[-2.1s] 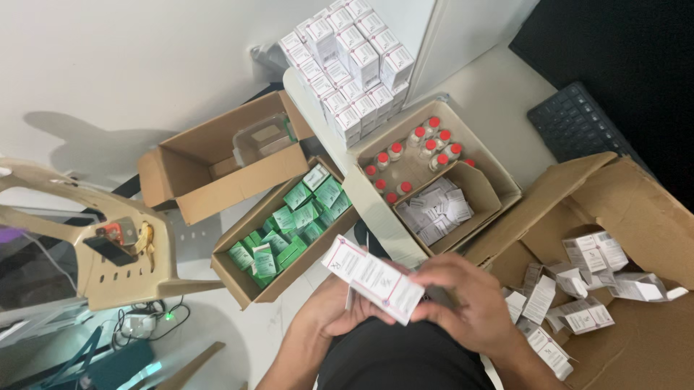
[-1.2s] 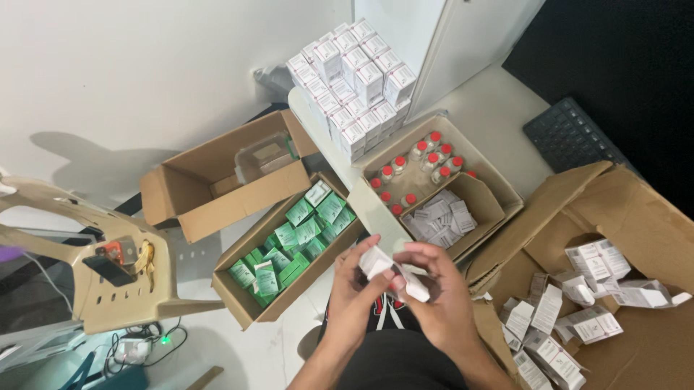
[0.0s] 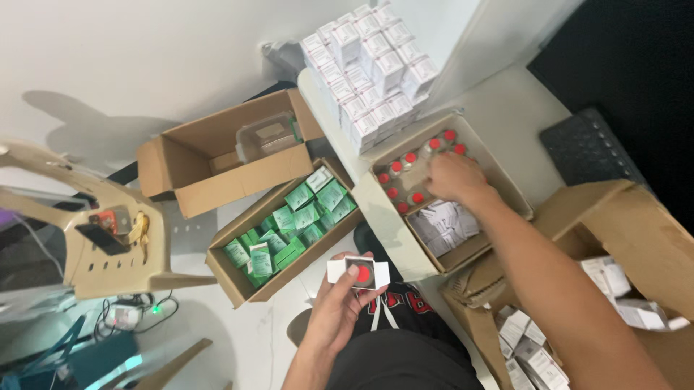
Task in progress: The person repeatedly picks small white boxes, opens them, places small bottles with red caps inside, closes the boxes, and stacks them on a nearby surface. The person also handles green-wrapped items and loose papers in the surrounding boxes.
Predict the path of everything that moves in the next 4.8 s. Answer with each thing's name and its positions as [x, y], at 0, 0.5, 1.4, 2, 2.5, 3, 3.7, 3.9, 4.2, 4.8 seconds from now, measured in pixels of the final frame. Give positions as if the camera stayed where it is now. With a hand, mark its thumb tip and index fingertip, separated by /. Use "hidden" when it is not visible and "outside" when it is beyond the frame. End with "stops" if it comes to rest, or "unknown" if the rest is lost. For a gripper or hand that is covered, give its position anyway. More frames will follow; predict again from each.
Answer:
small white medicine box: [359, 273] [367, 268] [400, 275] [407, 285] [410, 283] [412, 278] [383, 246] [373, 228] [346, 192] [334, 160]
small red-capped bottle: [362, 274] [369, 270] [402, 277] [407, 281] [412, 285] [412, 279] hidden hidden hidden hidden
folded paper leaflet: hidden hidden [461, 279] [422, 285] hidden hidden hidden hidden hidden hidden
left hand: [351, 267]/[355, 253] [364, 272]/[356, 249] [375, 267]/[388, 252] [388, 275]/[398, 260] [387, 269]/[398, 252] [347, 277]/[391, 248] [381, 268]/[368, 232] [370, 244]/[357, 209] [331, 188]/[347, 182] [326, 163]/[344, 157]
right hand: [428, 182]/[433, 178] [436, 231]/[431, 223] [477, 286]/[456, 265] [433, 309]/[410, 281] [427, 301]/[422, 286] [409, 297]/[446, 277] [395, 261]/[394, 234] [379, 240]/[377, 217] [356, 198]/[356, 180] [335, 170]/[332, 152]

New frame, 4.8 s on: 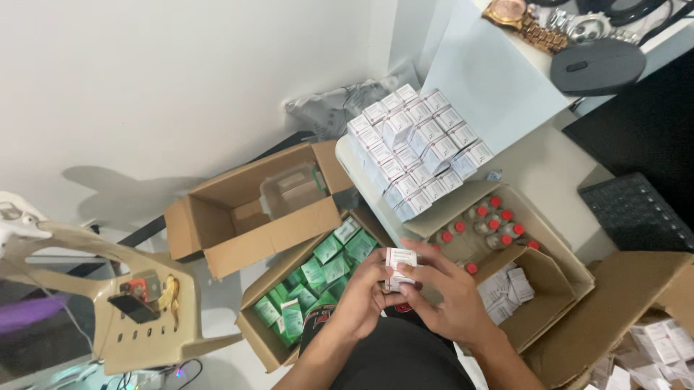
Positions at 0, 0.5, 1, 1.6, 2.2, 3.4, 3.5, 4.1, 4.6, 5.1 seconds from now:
small white medicine box: [400, 269] [430, 173] [412, 143] [414, 134] stops
small white medicine box: hidden hidden hidden hidden [651, 368] outside outside outside [477, 373] [475, 380]
left hand: [388, 267]/[403, 254] [392, 161]/[377, 132] [383, 140]/[391, 111] [417, 185]/[404, 148] [574, 377]/[582, 362] outside outside outside/[527, 386] [482, 386]/[462, 350] [463, 385]/[452, 356]
right hand: [406, 285]/[403, 268] [426, 183]/[440, 154] [406, 156]/[412, 148] [515, 210]/[522, 199] [633, 359]/[670, 355] outside outside outside [506, 387]/[499, 327] [473, 266]/[468, 256]

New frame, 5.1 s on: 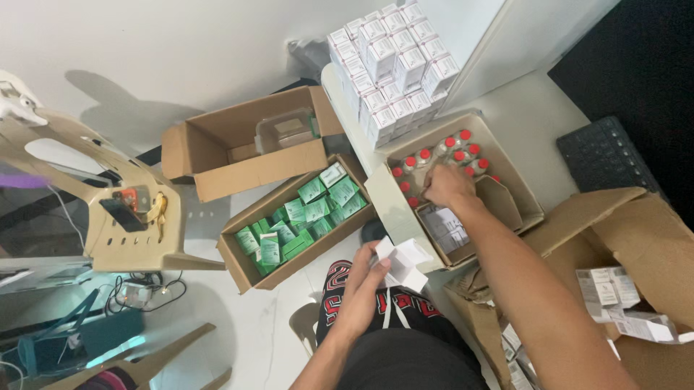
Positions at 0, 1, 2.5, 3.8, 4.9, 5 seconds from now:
small white medicine box: [400, 264] [432, 250] [402, 248] [410, 245] [415, 252] [422, 261]
small red-capped bottle: [430, 191] [431, 252] [401, 249] [409, 247] [414, 254] [418, 263]
small red-capped bottle: [494, 178] [494, 178] [500, 163] [421, 178] stops
folded paper leaflet: hidden hidden hidden hidden [465, 238] [443, 250]
left hand: [387, 264]/[385, 248] [416, 249]/[423, 233] [387, 246]/[392, 230] [395, 244]/[401, 227] [401, 254]/[408, 236] [406, 257]/[413, 240]
right hand: [427, 194]/[426, 186] [528, 172]/[527, 170] [512, 169]/[512, 165] [451, 176]/[447, 168] [486, 238]/[479, 214] [462, 260]/[455, 237]

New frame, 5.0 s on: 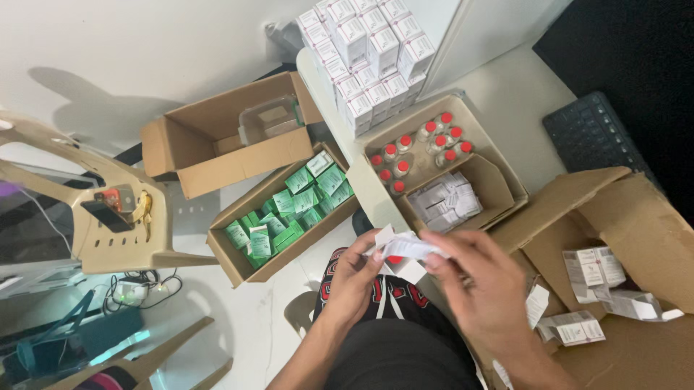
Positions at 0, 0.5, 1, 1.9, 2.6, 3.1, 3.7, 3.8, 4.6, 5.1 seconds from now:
small white medicine box: [398, 257] [404, 255] [410, 265] [399, 270] [387, 258] [372, 211] [354, 128] [359, 115] [395, 68] [395, 68]
small red-capped bottle: [395, 259] hidden hidden [397, 273] hidden hidden hidden hidden hidden hidden
left hand: [382, 254]/[390, 235] [387, 257]/[392, 239] [405, 269]/[408, 249] [374, 243]/[397, 244] [378, 245]/[392, 234] [366, 210]/[375, 195] [350, 129]/[352, 121] [359, 118]/[353, 102] [371, 108]/[362, 68] [414, 159]/[418, 142]
right hand: [433, 258]/[425, 235] [427, 290]/[415, 267] [425, 280]/[414, 260] [407, 290]/[405, 269] [395, 275]/[403, 251] [379, 228]/[382, 212] [353, 142]/[358, 122] [358, 127]/[365, 105] [389, 96]/[399, 76] [549, 195]/[550, 196]

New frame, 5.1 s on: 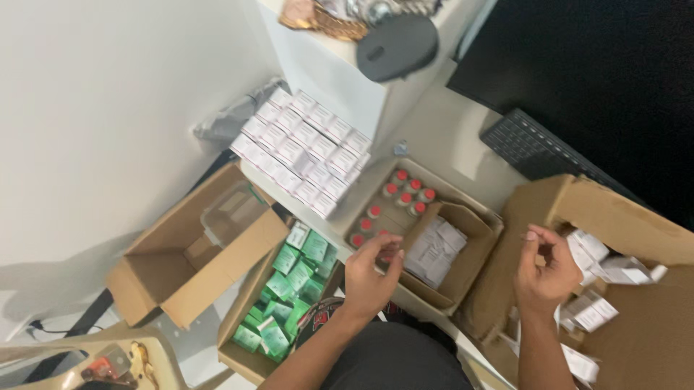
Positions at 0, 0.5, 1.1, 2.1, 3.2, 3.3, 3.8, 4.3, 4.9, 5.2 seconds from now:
small white medicine box: hidden [537, 298] [529, 370] [361, 268] [352, 243] [354, 240] [358, 254] [374, 279] [402, 342] [405, 342]
small red-capped bottle: hidden hidden hidden hidden [353, 250] [354, 246] [359, 260] [377, 285] [405, 347] [408, 347]
left hand: [400, 253]/[397, 236] [487, 328]/[485, 316] outside/[515, 343] [347, 279]/[353, 258] [330, 235]/[353, 237] [331, 236]/[355, 234] [335, 248]/[357, 245] [350, 277]/[372, 275] [380, 347]/[397, 332] [384, 348]/[403, 335]
right hand: [532, 233]/[532, 231] [524, 305]/[539, 288] outside/[551, 373] [387, 246]/[382, 227] [422, 216]/[426, 210] [429, 225]/[431, 221] [427, 263]/[423, 255] [432, 249]/[439, 242] [442, 259]/[443, 247] [447, 248]/[442, 242]

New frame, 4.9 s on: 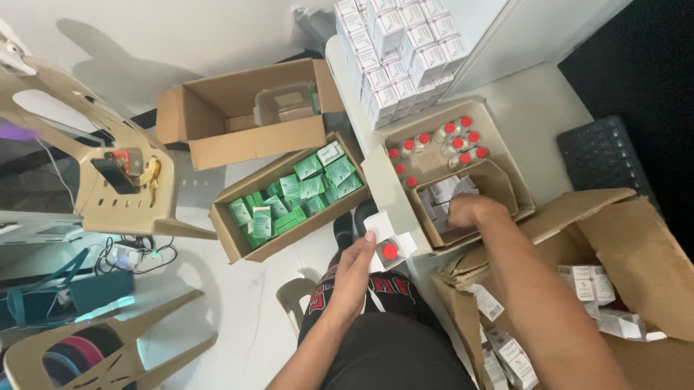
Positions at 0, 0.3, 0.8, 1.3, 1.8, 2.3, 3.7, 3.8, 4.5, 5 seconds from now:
small white medicine box: [389, 246] [391, 248] [405, 203] [408, 165] [437, 150] [435, 133] [401, 149] [407, 146] [409, 152] [395, 132]
small red-capped bottle: [389, 251] [391, 253] [404, 208] [406, 170] [435, 151] [436, 140] hidden hidden hidden hidden
folded paper leaflet: hidden hidden hidden [467, 194] [444, 152] [427, 135] hidden hidden hidden hidden
left hand: [370, 236]/[388, 240] [372, 239]/[392, 245] [385, 191]/[400, 198] [392, 146]/[407, 159] [426, 139]/[433, 143] [420, 131]/[430, 145] [403, 154]/[413, 143] [408, 162]/[419, 154] [407, 156]/[420, 151] [405, 130]/[402, 127]
right hand: [452, 225]/[458, 218] [464, 216]/[462, 210] [459, 223]/[450, 210] [481, 195]/[486, 191] [448, 156]/[456, 140] [426, 147]/[434, 133] [409, 154]/[436, 123] [418, 147]/[441, 113] [423, 156]/[420, 137] [415, 141]/[414, 120]

